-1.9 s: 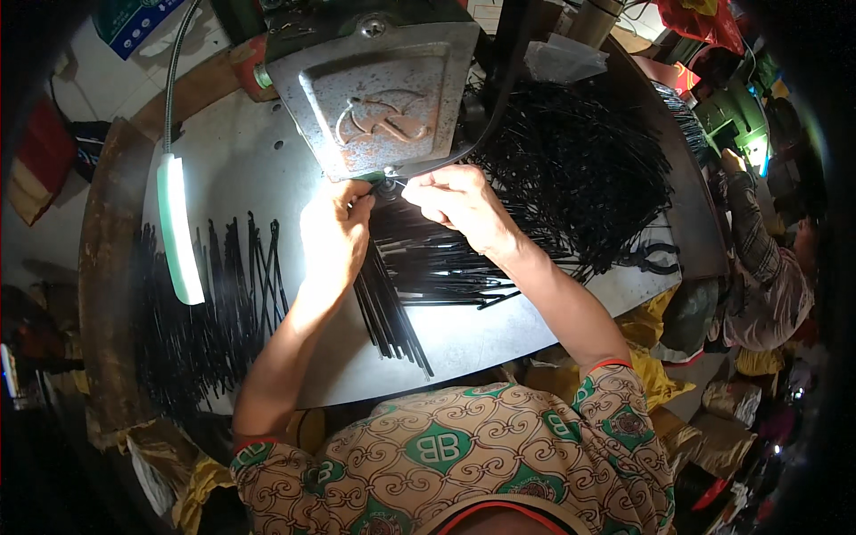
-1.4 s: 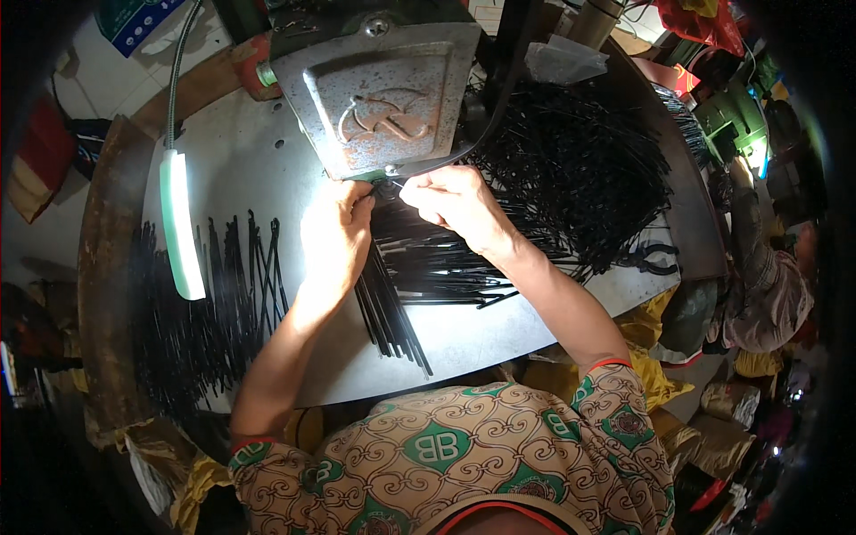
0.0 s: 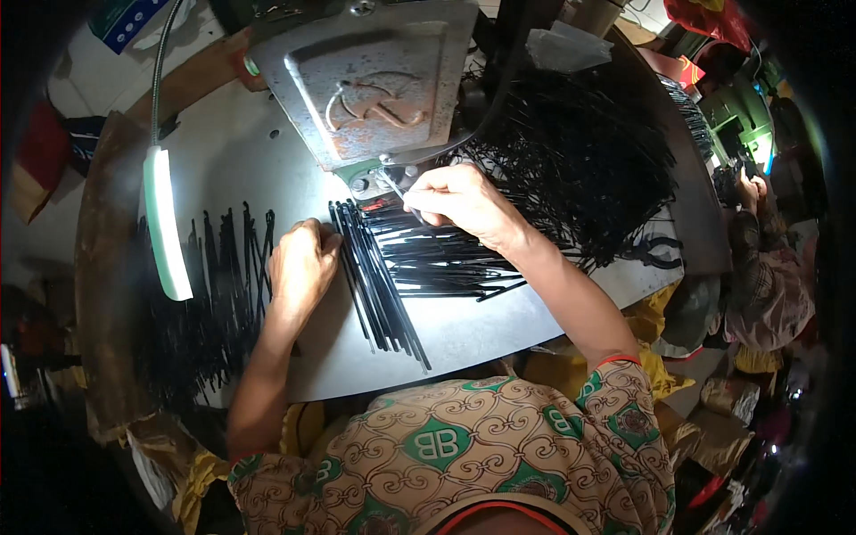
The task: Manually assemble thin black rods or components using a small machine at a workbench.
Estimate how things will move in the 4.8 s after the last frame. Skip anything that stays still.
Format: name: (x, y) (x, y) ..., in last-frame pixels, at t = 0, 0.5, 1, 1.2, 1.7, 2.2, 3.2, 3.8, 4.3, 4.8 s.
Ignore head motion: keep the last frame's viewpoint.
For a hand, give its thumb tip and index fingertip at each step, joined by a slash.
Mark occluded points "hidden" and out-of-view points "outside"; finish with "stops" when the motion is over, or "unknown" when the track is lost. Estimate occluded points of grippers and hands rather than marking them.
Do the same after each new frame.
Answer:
short black umbrella rib: (405, 201) (433, 178) (459, 158) (465, 155) (463, 156) (465, 159) (395, 214) (390, 178) (331, 183) (337, 192)
long black umbrella rib: (350, 281) (318, 277) (344, 209) (348, 206) (351, 206) (355, 199) (374, 267) (412, 171) stops
small metal link: (388, 178) (470, 167) hidden hidden hidden hidden hidden hidden hidden hidden
left hand: (332, 235)/(320, 238) (313, 242)/(301, 242) (347, 213)/(348, 194) (354, 210)/(354, 189) (355, 212)/(356, 190) (352, 218)/(358, 186) (392, 250)/(387, 268) (393, 233)/(373, 186) (352, 172)/(365, 178) (351, 178)/(368, 184)
right hand: (412, 199)/(412, 211) (492, 167)/(484, 178) (453, 161)/(444, 161) (437, 162)/(424, 161) (431, 160)/(420, 159) (431, 163)/(420, 159) (405, 198)/(403, 200) (439, 149)/(424, 153) (454, 142)/(437, 148) (456, 153)/(444, 161)

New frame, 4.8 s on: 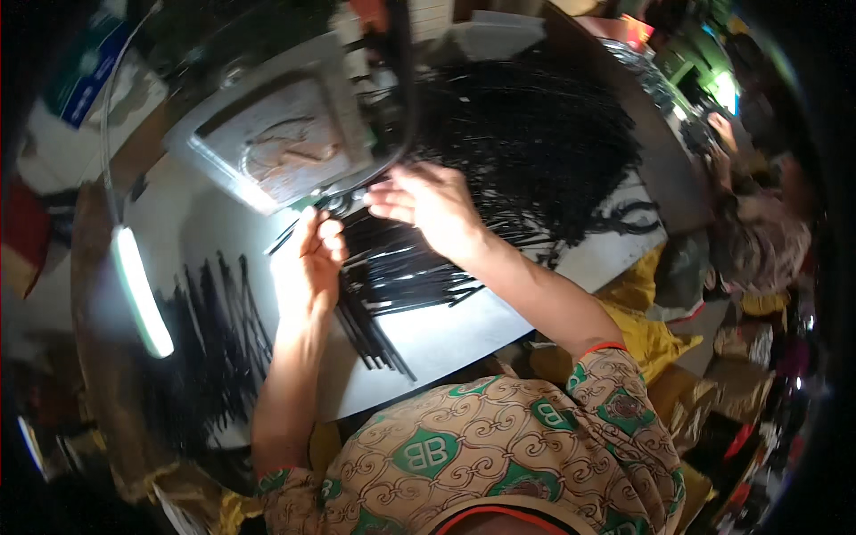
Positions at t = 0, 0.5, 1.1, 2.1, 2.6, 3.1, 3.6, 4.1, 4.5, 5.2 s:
short black umbrella rib: (294, 229) (314, 231) (307, 239) (315, 255) (306, 257) (312, 256) (320, 255) stops
long black umbrella rib: (354, 197) (347, 227) (346, 252) (336, 295) (324, 300) (331, 292) (346, 286) (346, 286) (342, 286) (349, 284)
thin black wire rod: hidden hidden hidden (420, 247) (425, 266) (404, 274) (391, 281) stops
left hand: (305, 213)/(322, 215) (308, 219)/(319, 218) (314, 225)/(315, 225) (331, 232)/(331, 234) (329, 243)/(326, 247) (328, 230)/(327, 240) (333, 222)/(332, 230) (330, 221)/(332, 229) (325, 222)/(325, 232) (334, 219)/(333, 227)
right hand: (398, 167)/(388, 177) (542, 163)/(532, 153) (385, 212)/(379, 205) (343, 199)/(355, 215) (356, 215)/(361, 227) (347, 210)/(350, 225) (342, 210)/(354, 230) (338, 209)/(348, 230) stops

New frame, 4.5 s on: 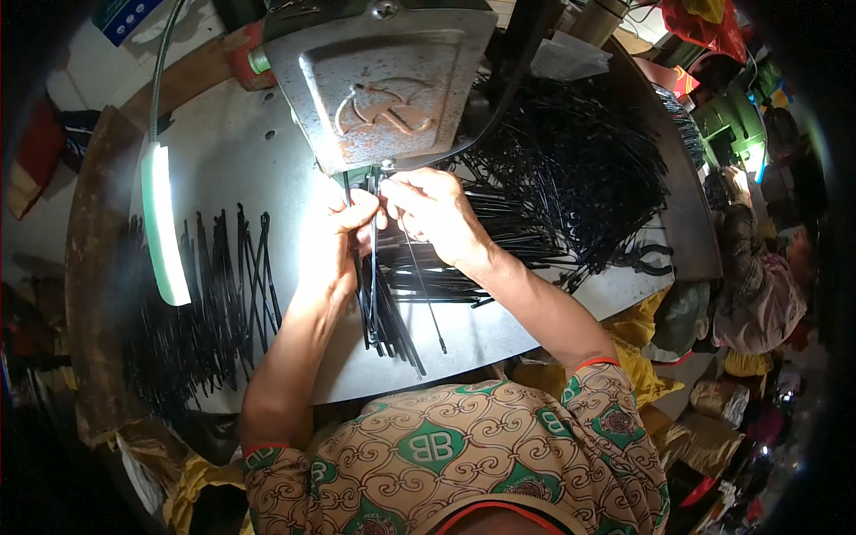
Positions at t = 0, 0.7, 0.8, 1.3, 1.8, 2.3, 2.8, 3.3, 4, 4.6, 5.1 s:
short black umbrella rib: hidden hidden hidden hidden hidden hidden hidden (363, 212) (359, 195) (355, 191) (429, 220)
left hand: (371, 196)/(368, 206) (380, 195)/(377, 203) (381, 195)/(378, 203) (379, 193)/(379, 203) (254, 247)/(246, 240) (421, 265)/(427, 252) (406, 242)/(404, 242) (368, 212)/(370, 212) (355, 199)/(357, 191) (360, 205)/(360, 190) (331, 239)/(317, 241)
right hand: (389, 188)/(387, 203) (391, 185)/(390, 204) (392, 185)/(391, 204) (392, 185)/(391, 204) (490, 166)/(485, 170) (469, 167)/(464, 166) (443, 178)/(432, 175) (441, 188)/(432, 176) (415, 194)/(411, 195) (413, 191)/(412, 201) (420, 190)/(415, 201)

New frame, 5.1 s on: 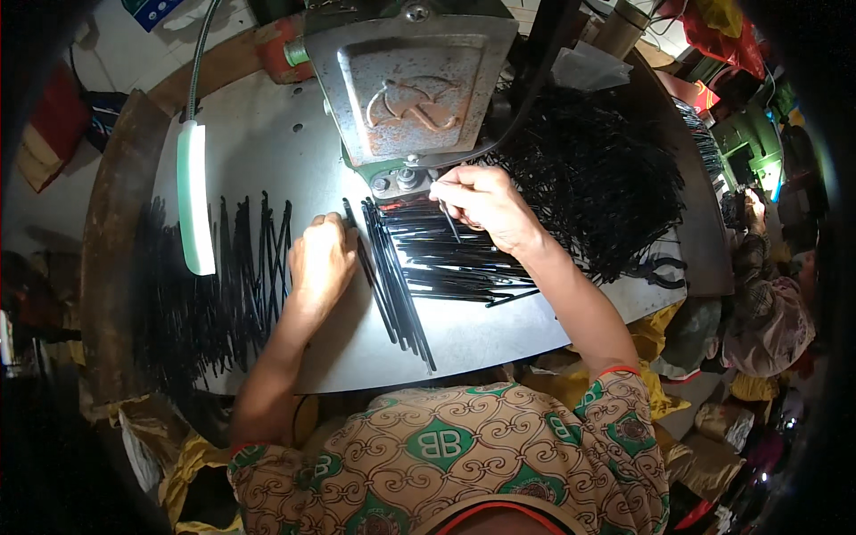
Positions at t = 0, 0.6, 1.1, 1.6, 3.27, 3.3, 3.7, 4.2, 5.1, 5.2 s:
short black umbrella rib: (448, 218) (477, 165) (481, 167) (481, 166) (440, 193) (440, 194) (438, 227) (385, 180) (356, 189) (345, 193)
long black umbrella rib: (369, 270) (369, 211) (377, 203) (379, 203) (378, 267) (381, 268) (409, 274) (434, 172) (419, 169) (412, 173)
left hand: (351, 231)/(337, 232) (367, 208)/(365, 203) (382, 209)/(383, 191) (378, 204)/(382, 185) (393, 239)/(389, 251) (396, 239)/(393, 251) (427, 249)/(427, 264) (416, 236)/(402, 205) (370, 177)/(387, 184) (362, 178)/(380, 184)
right hand: (441, 188)/(436, 199) (461, 167)/(451, 167) (452, 167)/(444, 163) (448, 166)/(441, 162) (459, 197)/(452, 229) (452, 201)/(446, 234) (434, 201)/(428, 220) (473, 155)/(458, 156) (475, 160)/(459, 165) (469, 163)/(453, 173)

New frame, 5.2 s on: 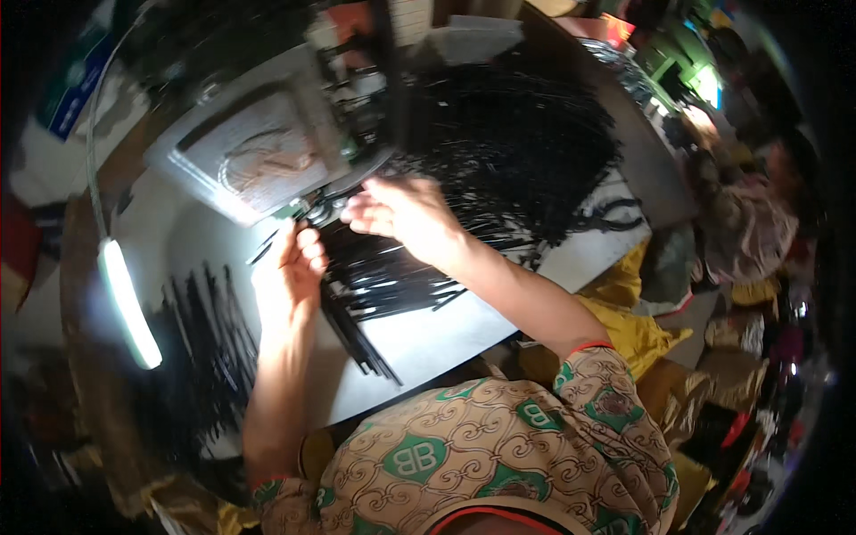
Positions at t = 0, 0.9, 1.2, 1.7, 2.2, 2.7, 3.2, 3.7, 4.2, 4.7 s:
short black umbrella rib: (272, 243) (290, 246) (292, 265) (295, 273) (292, 266) (298, 259) (298, 260) (299, 263) (294, 266) (302, 261)
long black umbrella rib: (328, 203) (337, 255) (326, 285) (320, 307) (317, 301) (323, 297) (323, 298) (319, 304) (318, 293) (327, 288)
thin black wire rod: hidden hidden hidden hidden (426, 249) (417, 250) (408, 250) (398, 278) (387, 283) (373, 286)
left hand: (282, 224)/(301, 224) (296, 229)/(303, 224) (289, 228)/(293, 233) (307, 248)/(311, 246) (311, 244)/(312, 247) (319, 238)/(319, 242) (318, 238)/(319, 242) (321, 246)/(320, 255) (312, 235)/(312, 239) (318, 231)/(319, 237)
right hand: (375, 178)/(365, 192) (539, 166)/(533, 161) (534, 170)/(533, 164) (510, 177)/(501, 168) (345, 219)/(344, 217) (335, 205)/(346, 217) (335, 208)/(345, 221) (342, 221)/(340, 231) (334, 214)/(341, 228) (328, 214)/(338, 227)

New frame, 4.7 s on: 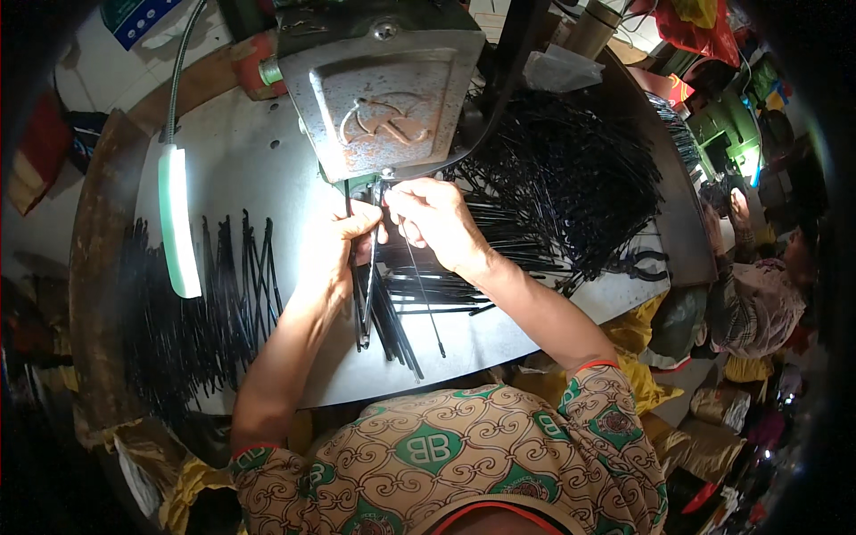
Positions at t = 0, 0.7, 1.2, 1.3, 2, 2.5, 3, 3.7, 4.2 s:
thin black wire rod: (419, 277) (416, 276) (414, 279) (414, 279) (397, 265) (394, 263) hidden hidden hidden
left hand: (376, 210)/(375, 216) (377, 208)/(378, 215) (375, 210)/(377, 219) (375, 208)/(377, 215) (373, 205)/(374, 213) (372, 207)/(373, 211) (216, 270)/(202, 259) (408, 243)/(412, 232) (396, 243)/(403, 232)
right hand: (392, 196)/(398, 211) (392, 195)/(399, 212) (391, 198)/(388, 209) (391, 197)/(386, 208) (390, 194)/(389, 208) (488, 167)/(481, 172) (511, 189)/(510, 192) (538, 221)/(538, 219) (547, 191)/(549, 187)

